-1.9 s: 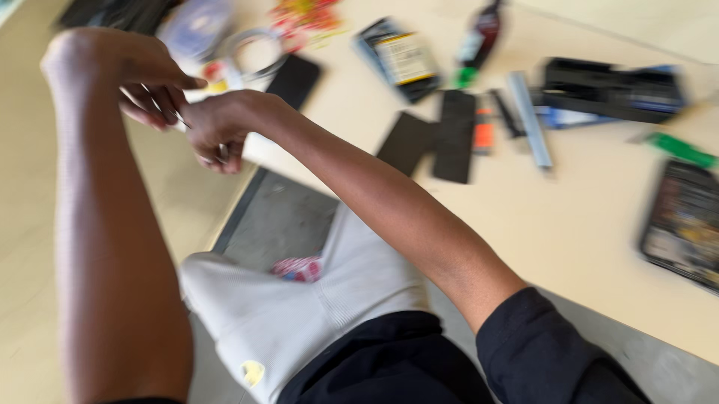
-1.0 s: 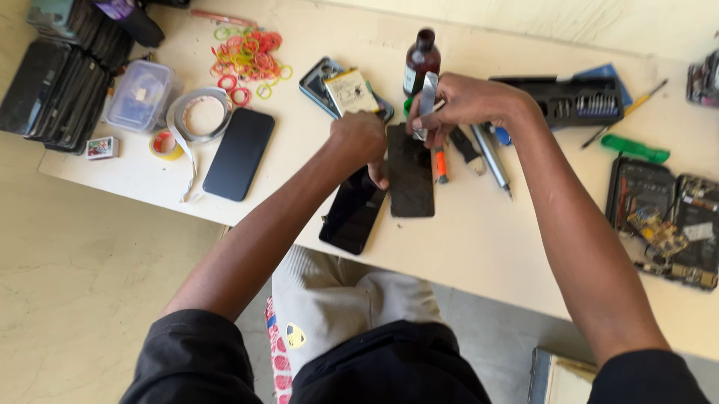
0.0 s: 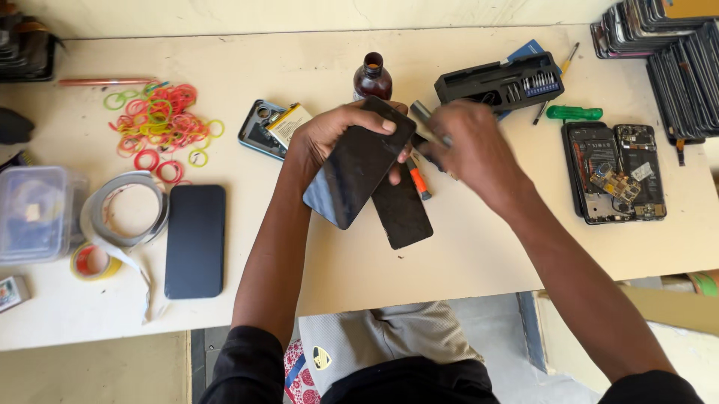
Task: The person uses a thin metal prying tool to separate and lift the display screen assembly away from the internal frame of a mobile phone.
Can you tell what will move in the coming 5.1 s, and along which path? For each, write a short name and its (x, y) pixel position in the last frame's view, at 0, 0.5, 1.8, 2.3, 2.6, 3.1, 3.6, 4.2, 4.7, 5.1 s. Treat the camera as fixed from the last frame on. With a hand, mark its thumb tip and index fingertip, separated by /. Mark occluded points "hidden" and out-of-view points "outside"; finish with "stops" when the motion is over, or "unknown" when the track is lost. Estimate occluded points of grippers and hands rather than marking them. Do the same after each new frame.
black phone with glossy screen: (359, 163) (367, 156) (460, 174) (446, 176) (445, 176) (433, 184) (426, 188) (423, 191) (427, 187) (433, 184)
thin black phone-shaped sheet: (401, 204) (401, 204) (492, 74) (497, 80) (494, 83) (467, 97) (483, 89) (481, 91) (463, 89) (454, 80)
left hand: (391, 130)/(407, 130) (369, 69)/(421, 118) (437, 85)/(468, 148) (437, 87)/(461, 154) (436, 88)/(462, 154) (427, 90)/(458, 152) (430, 96)/(453, 175) (435, 102)/(455, 172) (436, 99)/(465, 161) (420, 92)/(471, 140)
right hand: (420, 156)/(433, 136) (422, 166)/(428, 144) (463, 127)/(478, 102) (466, 130)/(476, 111) (464, 131)/(476, 111) (456, 138)/(465, 126) (458, 139)/(465, 130) (457, 139)/(467, 132) (450, 136)/(463, 137) (492, 120)/(491, 106)

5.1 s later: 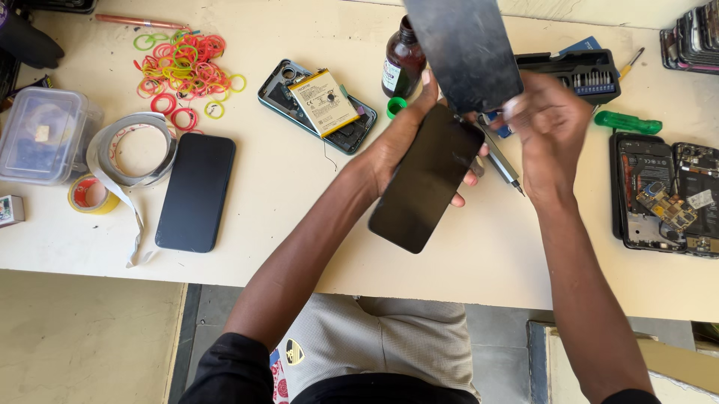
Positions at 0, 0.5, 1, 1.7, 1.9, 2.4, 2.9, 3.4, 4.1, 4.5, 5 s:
black phone with glossy screen: (427, 177) (347, 117) (362, 144) (366, 157) (367, 157) (431, 153) (448, 169) (452, 175) (455, 177) (454, 174) (446, 171)
thin black phone-shaped sheet: (466, 47) outside (275, 31) (280, 40) (283, 38) (369, 39) (396, 47) (395, 60) (396, 63) (398, 57) (387, 55)
green bottle cap: (397, 107) (397, 107) (397, 107) (402, 87) (402, 75) (472, 74) (449, 99) (446, 105) (446, 105) (466, 83) (476, 90)
brown bottle with white label: (402, 61) (402, 61) (402, 61) (395, 41) (378, 25) stops
left hand: (426, 65)/(481, 127) (294, 15)/(348, 35) (287, 71)/(347, 75) (312, 95)/(338, 90) (332, 102)/(359, 83) (428, 100)/(450, 94) (416, 82)/(466, 100) (417, 92)/(447, 101) (418, 93)/(466, 108) (418, 85)/(471, 107) (405, 81)/(461, 102)
right hand: (508, 104)/(509, 88) (421, 91)/(457, 19) (386, 117)/(426, 103) (396, 93)/(419, 82) (393, 81)/(416, 66) (465, 88)/(470, 55) (443, 114)/(451, 79) (442, 121)/(442, 84) (444, 123)/(443, 85) (464, 95)/(469, 62) (472, 97)/(476, 73)

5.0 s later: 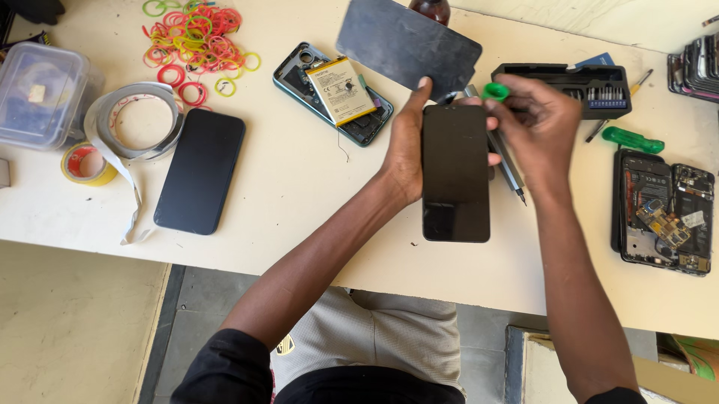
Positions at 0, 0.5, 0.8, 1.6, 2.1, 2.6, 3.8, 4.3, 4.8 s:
black phone with glossy screen: (455, 173) (445, 162) (446, 163) (447, 164) (454, 189) (450, 192) (445, 186) stops
thin black phone-shaped sheet: (409, 47) (394, 33) (397, 33) (402, 32) (446, 51) (478, 50) (506, 52) stops
left hand: (423, 77)/(479, 104) (407, 63)/(472, 91) (406, 62)/(473, 89) (410, 61)/(479, 91) (438, 73)/(500, 102) (447, 112)/(496, 123) (460, 104)/(509, 135) (464, 103)/(510, 139) (467, 105)/(510, 145)
right hand: (488, 100)/(495, 77) (466, 123)/(472, 129) (462, 124)/(474, 131) (510, 89)/(504, 77) (465, 91)/(481, 66) (478, 115)/(490, 103) (491, 125)/(497, 106) (496, 126)/(500, 109) (497, 132)/(500, 111)

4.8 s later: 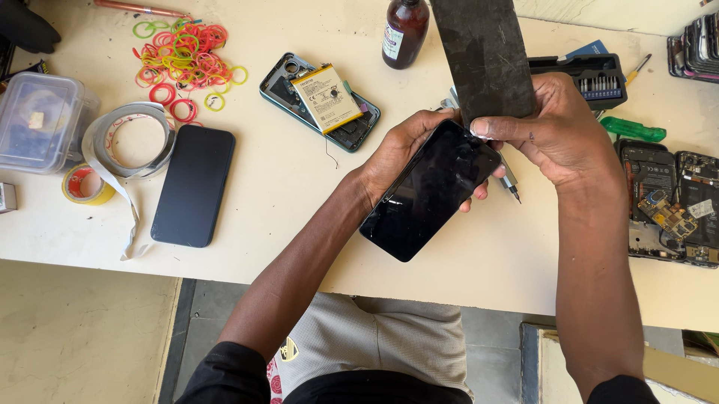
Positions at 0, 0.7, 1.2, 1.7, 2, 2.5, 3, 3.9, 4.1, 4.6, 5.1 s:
black phone with glossy screen: (430, 190) (424, 184) (425, 190) (426, 196) (432, 189) (434, 190) (431, 196) (426, 198) (424, 198) (420, 200) (416, 172)
thin black phone-shaped sheet: (484, 56) (455, 92) (442, 114) (423, 114) (475, 53) (508, 57) (502, 61) (493, 75) (510, 83) (509, 86) (568, 85)
left hand: (447, 107)/(494, 144) (436, 97)/(476, 130) (432, 100)/(474, 126) (441, 102)/(475, 131) (439, 107)/(478, 131) (445, 102)/(483, 133) (455, 107)/(487, 149) (437, 102)/(473, 140) (441, 93)/(477, 147) (445, 103)/(463, 121) (417, 50)/(451, 106)
right hand: (481, 132)/(483, 110) (455, 113)/(467, 115) (459, 117)/(464, 111) (456, 107)/(455, 102) (452, 113)/(458, 109) (465, 117)/(469, 112) (471, 134)/(478, 114) (453, 127)/(468, 125) (453, 132)/(468, 124) (453, 131)/(464, 115) (464, 110)/(484, 96)

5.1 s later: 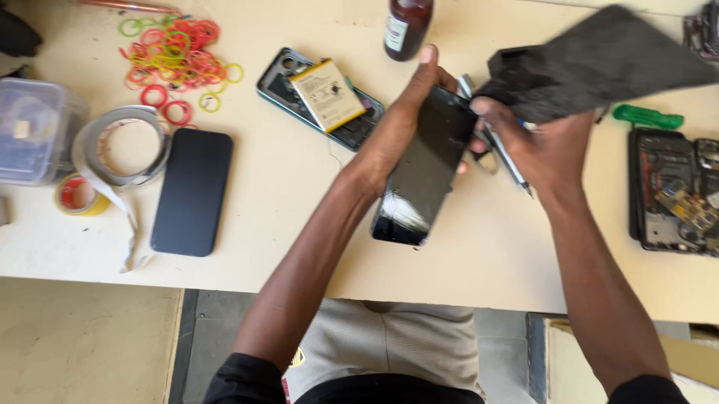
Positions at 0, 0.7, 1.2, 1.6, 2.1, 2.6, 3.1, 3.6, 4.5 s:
black phone with glossy screen: (425, 167) (424, 172) (422, 174) (421, 181) (422, 184) (427, 185) (413, 181) (417, 183) (416, 192)
thin black phone-shaped sheet: (590, 70) (603, 63) (579, 89) (569, 95) (563, 78) (546, 87) (518, 74) (522, 80) (538, 16)
left hand: (424, 37)/(460, 96) (429, 53)/(470, 118) (430, 55)/(480, 115) (441, 59)/(474, 136) (446, 65)/(470, 136) (450, 63)/(474, 130) (449, 68)/(465, 100) (449, 73)/(460, 101) (446, 73)/(479, 135)
right hand: (475, 100)/(497, 84) (480, 114)/(513, 91) (474, 115)/(499, 104) (467, 122)/(487, 118) (467, 117)/(511, 95) (469, 112)/(489, 108) (457, 115)/(468, 117) (455, 119)/(469, 120) (470, 120)/(481, 117)

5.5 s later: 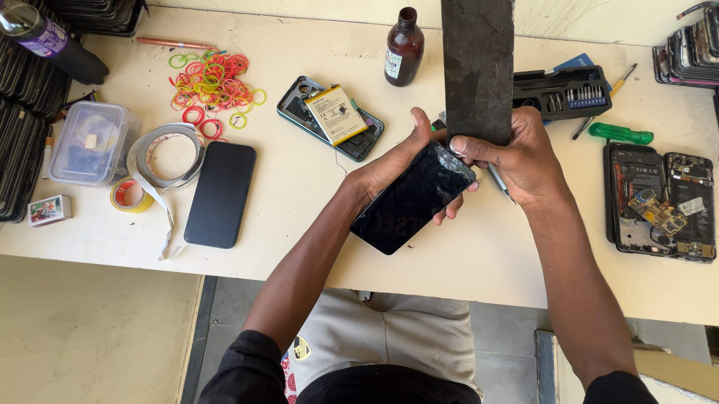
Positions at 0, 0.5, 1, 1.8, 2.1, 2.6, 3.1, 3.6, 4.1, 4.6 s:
black phone with glossy screen: (412, 198) (413, 195) (410, 197) (398, 181) (396, 181) (400, 189) (400, 197) stops
thin black phone-shaped sheet: (479, 67) (490, 67) (480, 103) (550, 98) (550, 100) (517, 132) (513, 101) (520, 96) (518, 90) (512, 79)
left hand: (413, 109)/(472, 153) (412, 104)/(474, 142) (436, 114)/(465, 119) (393, 83)/(437, 137) (389, 86)/(436, 137) (408, 98)/(438, 145) (420, 107)/(439, 149) (431, 115)/(452, 126) (440, 115)/(452, 119) (456, 124)/(452, 146)
right hand: (458, 148)/(463, 145) (453, 146)/(461, 140) (454, 145)/(462, 140) (455, 139)/(473, 126) (453, 138)/(472, 128) (450, 146)/(471, 136) (446, 153)/(473, 131) (446, 147)/(485, 114) (450, 152)/(474, 122) (455, 148)/(467, 139)

